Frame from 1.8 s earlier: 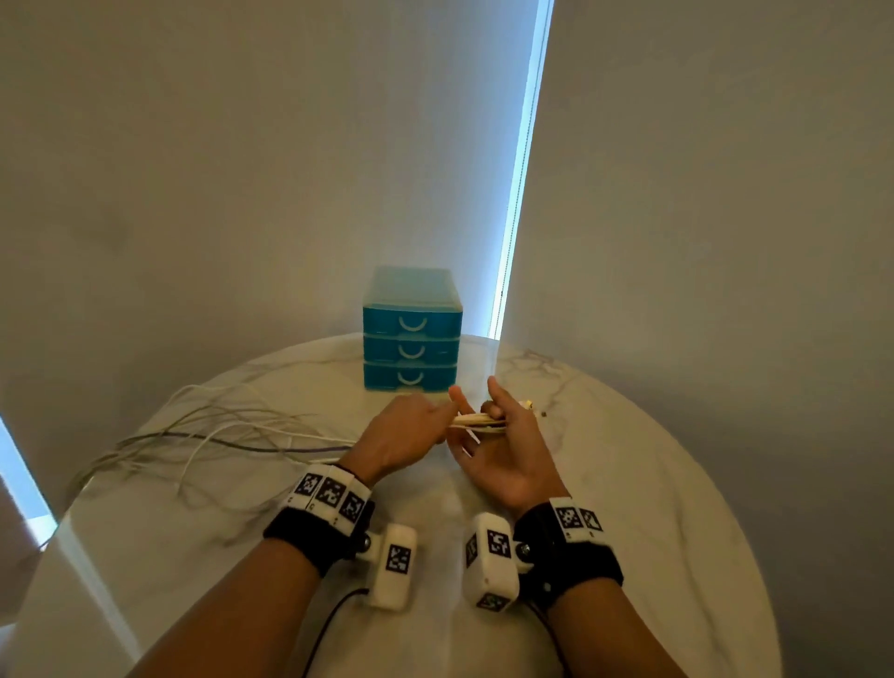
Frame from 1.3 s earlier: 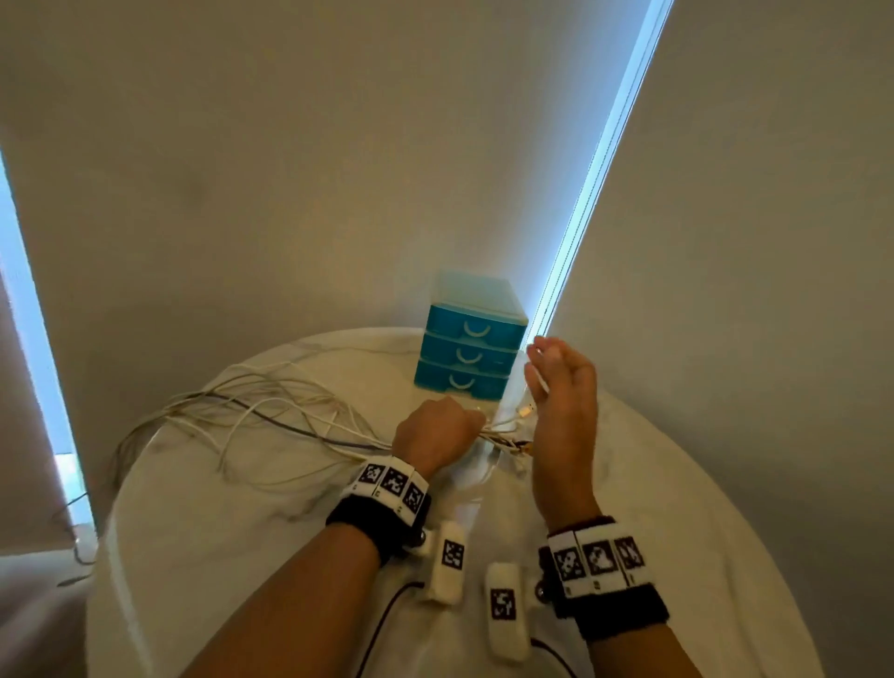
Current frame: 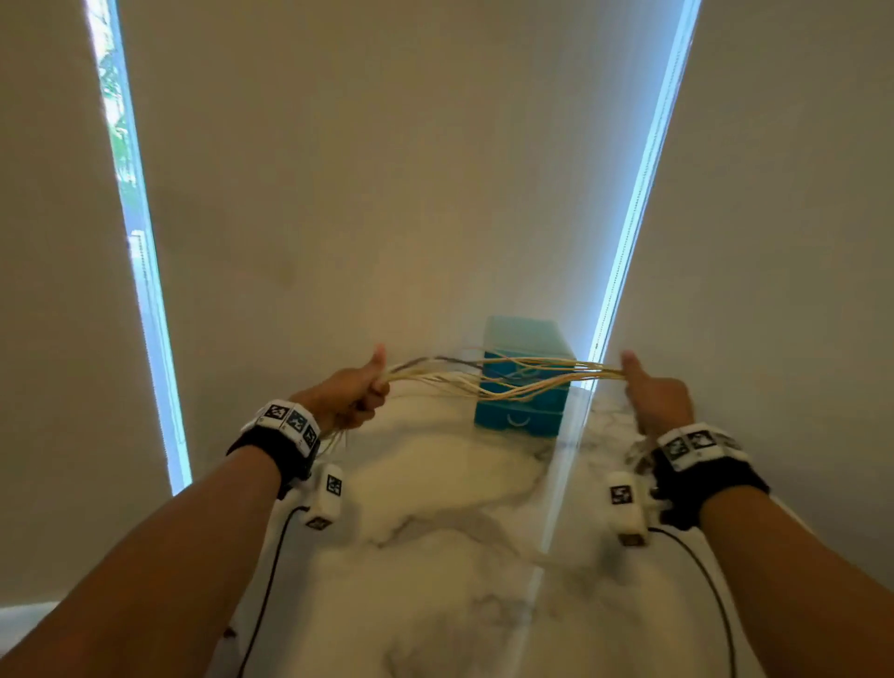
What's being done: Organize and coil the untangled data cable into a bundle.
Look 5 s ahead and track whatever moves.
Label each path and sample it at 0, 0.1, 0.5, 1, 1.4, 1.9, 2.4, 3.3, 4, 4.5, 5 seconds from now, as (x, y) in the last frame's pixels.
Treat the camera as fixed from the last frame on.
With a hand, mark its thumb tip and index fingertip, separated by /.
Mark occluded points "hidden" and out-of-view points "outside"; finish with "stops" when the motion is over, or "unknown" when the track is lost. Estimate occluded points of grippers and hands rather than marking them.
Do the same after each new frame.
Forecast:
bundle of mostly white data cables: (503, 377) (488, 376) (506, 397) (521, 361) (522, 367) (469, 383) (500, 390) (531, 422) (515, 389) (594, 411) (581, 446)
left hand: (388, 347)/(379, 388) (392, 338)/(387, 369) (500, 363)/(475, 413) (381, 383)/(362, 426) (363, 394)/(322, 444) (299, 367)/(288, 337) (475, 375)/(445, 428) (528, 373)/(524, 451) (464, 368)/(448, 402) (563, 401)/(553, 447) (602, 417)/(584, 394)
right hand: (616, 342)/(623, 404) (597, 341)/(588, 407) (500, 349)/(503, 405) (606, 324)/(600, 337) (641, 311)/(620, 319) (466, 352)/(462, 386) (460, 375)/(460, 416) (549, 397)/(545, 436) (558, 386)/(525, 411) (591, 408)/(558, 424) (568, 428)/(552, 451)

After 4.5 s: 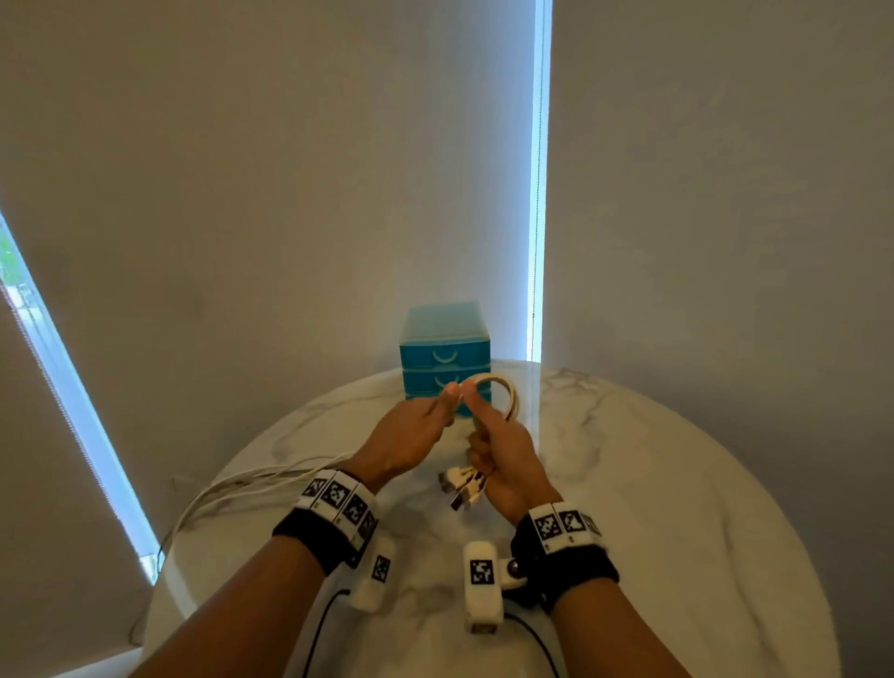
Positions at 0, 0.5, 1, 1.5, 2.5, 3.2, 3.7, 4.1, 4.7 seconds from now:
bundle of mostly white data cables: (489, 384) (482, 421) (495, 421) (496, 430) (492, 454) (472, 463) (494, 456) (533, 436) (518, 443)
left hand: (455, 381)/(457, 427) (487, 389)/(480, 370) (512, 373)/(505, 361) (523, 377)/(504, 375) (501, 442)/(483, 448) (479, 491)/(468, 434) (475, 486)/(457, 478) (493, 453)/(461, 471) (532, 394)/(494, 435)
right hand: (481, 383)/(461, 404) (469, 406)/(459, 432) (469, 409)/(465, 431) (449, 433)/(459, 455) (491, 413)/(459, 434) (488, 418)/(482, 428) (471, 409)/(489, 433) (518, 401)/(520, 414) (510, 382)/(505, 416)

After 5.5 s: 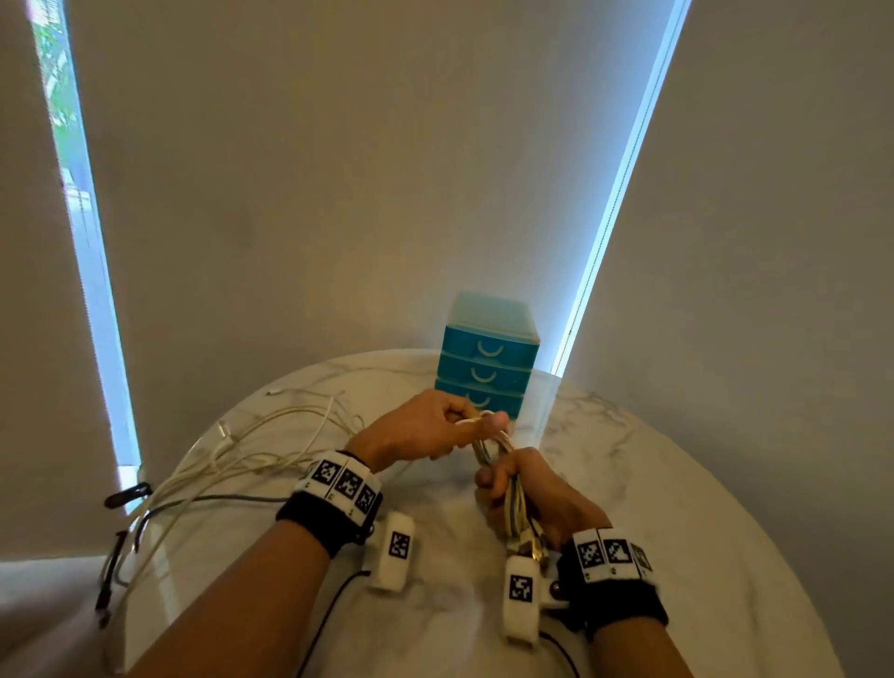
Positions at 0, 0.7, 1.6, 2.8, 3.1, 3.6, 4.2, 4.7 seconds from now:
bundle of mostly white data cables: (503, 472) (522, 486) (525, 468) (548, 453) (568, 455) (592, 455) (599, 457) (592, 454)
left hand: (502, 415)/(480, 440) (509, 410)/(495, 447) (519, 414)/(523, 450) (591, 408)/(614, 405) (608, 441)/(583, 409) (510, 457)/(507, 453) (456, 382)/(456, 391) (417, 414)/(409, 420)
right hand: (493, 495)/(501, 483) (513, 433)/(509, 499) (543, 409)/(497, 446) (515, 426)/(508, 448) (560, 416)/(536, 420) (617, 415)/(582, 432) (630, 421)/(605, 440) (648, 419)/(629, 441)

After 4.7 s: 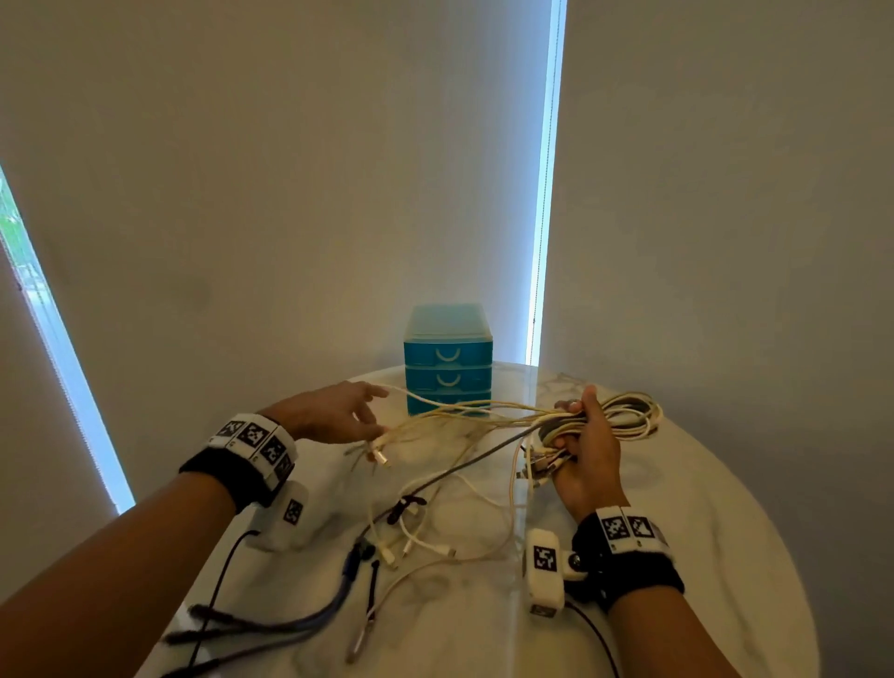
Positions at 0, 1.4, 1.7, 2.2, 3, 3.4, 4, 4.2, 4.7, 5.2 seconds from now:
bundle of mostly white data cables: (545, 431) (517, 434) (518, 428) (549, 422) (559, 411) (573, 412) (570, 414) (573, 426) (467, 484) (440, 478)
left hand: (385, 430)/(381, 437) (545, 385)/(583, 380) (536, 367)/(550, 378) (555, 487)/(563, 386) (510, 397)/(510, 434) (524, 386)/(510, 436) (484, 373)/(453, 415) (505, 418)/(459, 434) (510, 378)/(486, 408) (490, 347)/(463, 397)
right hand: (588, 388)/(572, 412) (495, 399)/(498, 435) (487, 403)/(490, 443) (543, 373)/(527, 388) (606, 356)/(588, 389) (621, 360)/(605, 388) (590, 352)/(574, 388) (575, 365)/(563, 404) (453, 452)/(452, 477) (453, 400)/(410, 475)

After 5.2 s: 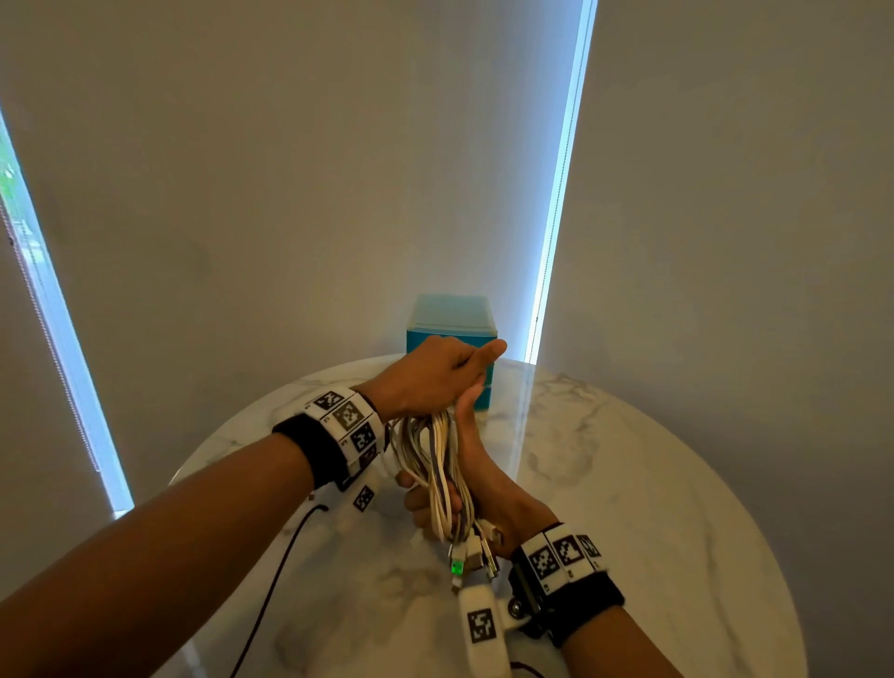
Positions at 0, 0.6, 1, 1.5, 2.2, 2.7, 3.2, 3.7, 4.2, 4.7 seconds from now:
bundle of mostly white data cables: (439, 472) (464, 465) (468, 464) (489, 452) (505, 444) (504, 443) (522, 453) (508, 451) (508, 448) (530, 441)
left hand: (500, 342)/(468, 392) (484, 413)/(480, 405) (503, 406)/(488, 402) (492, 411)/(500, 392) (487, 396)/(500, 370) (516, 331)/(486, 414) (573, 382)/(520, 387) (503, 399)/(507, 395) (513, 374)/(527, 382) (536, 375)/(547, 370)
right hand: (457, 394)/(408, 467) (452, 479)/(448, 479) (445, 470)/(431, 468) (465, 445)/(459, 452) (504, 393)/(479, 438) (512, 391)/(478, 437) (510, 406)/(491, 438) (499, 401)/(483, 437) (489, 405)/(474, 447) (550, 389)/(507, 433)

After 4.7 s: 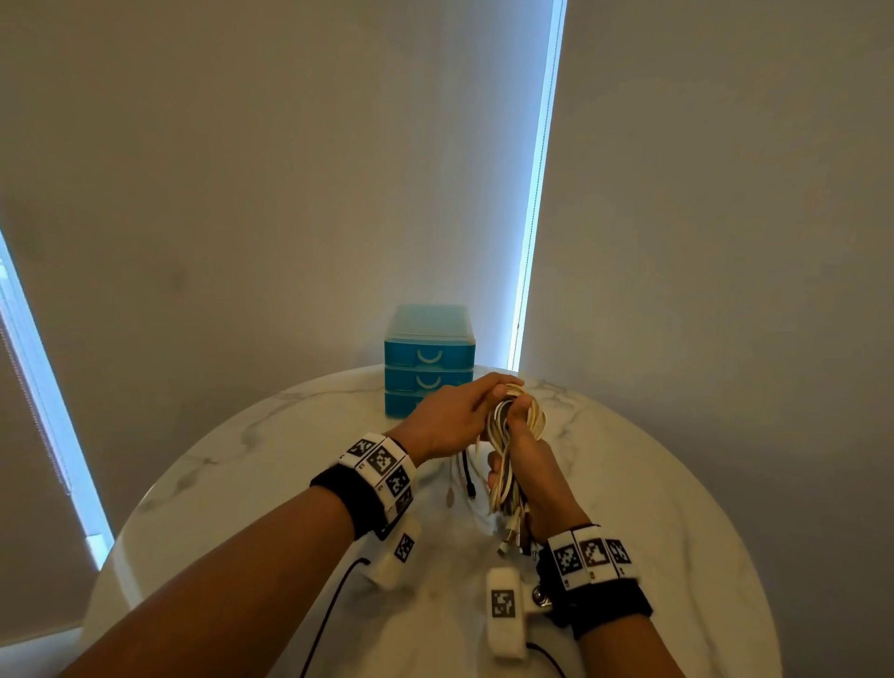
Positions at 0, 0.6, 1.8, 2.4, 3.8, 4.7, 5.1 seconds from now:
bundle of mostly white data cables: (506, 450) (524, 442) (510, 450) (513, 453) (483, 463) (516, 461) (534, 459)
left hand: (509, 384)/(521, 378) (502, 429)/(499, 401) (506, 429)/(505, 454) (488, 438)/(480, 462) (491, 449)/(468, 437) (493, 370)/(494, 384) (518, 403)/(501, 410)
right hand: (524, 397)/(483, 443) (511, 391)/(507, 433) (503, 398)/(495, 412) (524, 407)/(509, 413) (442, 461)/(439, 440) (476, 442)/(478, 433) (514, 419)/(517, 429)

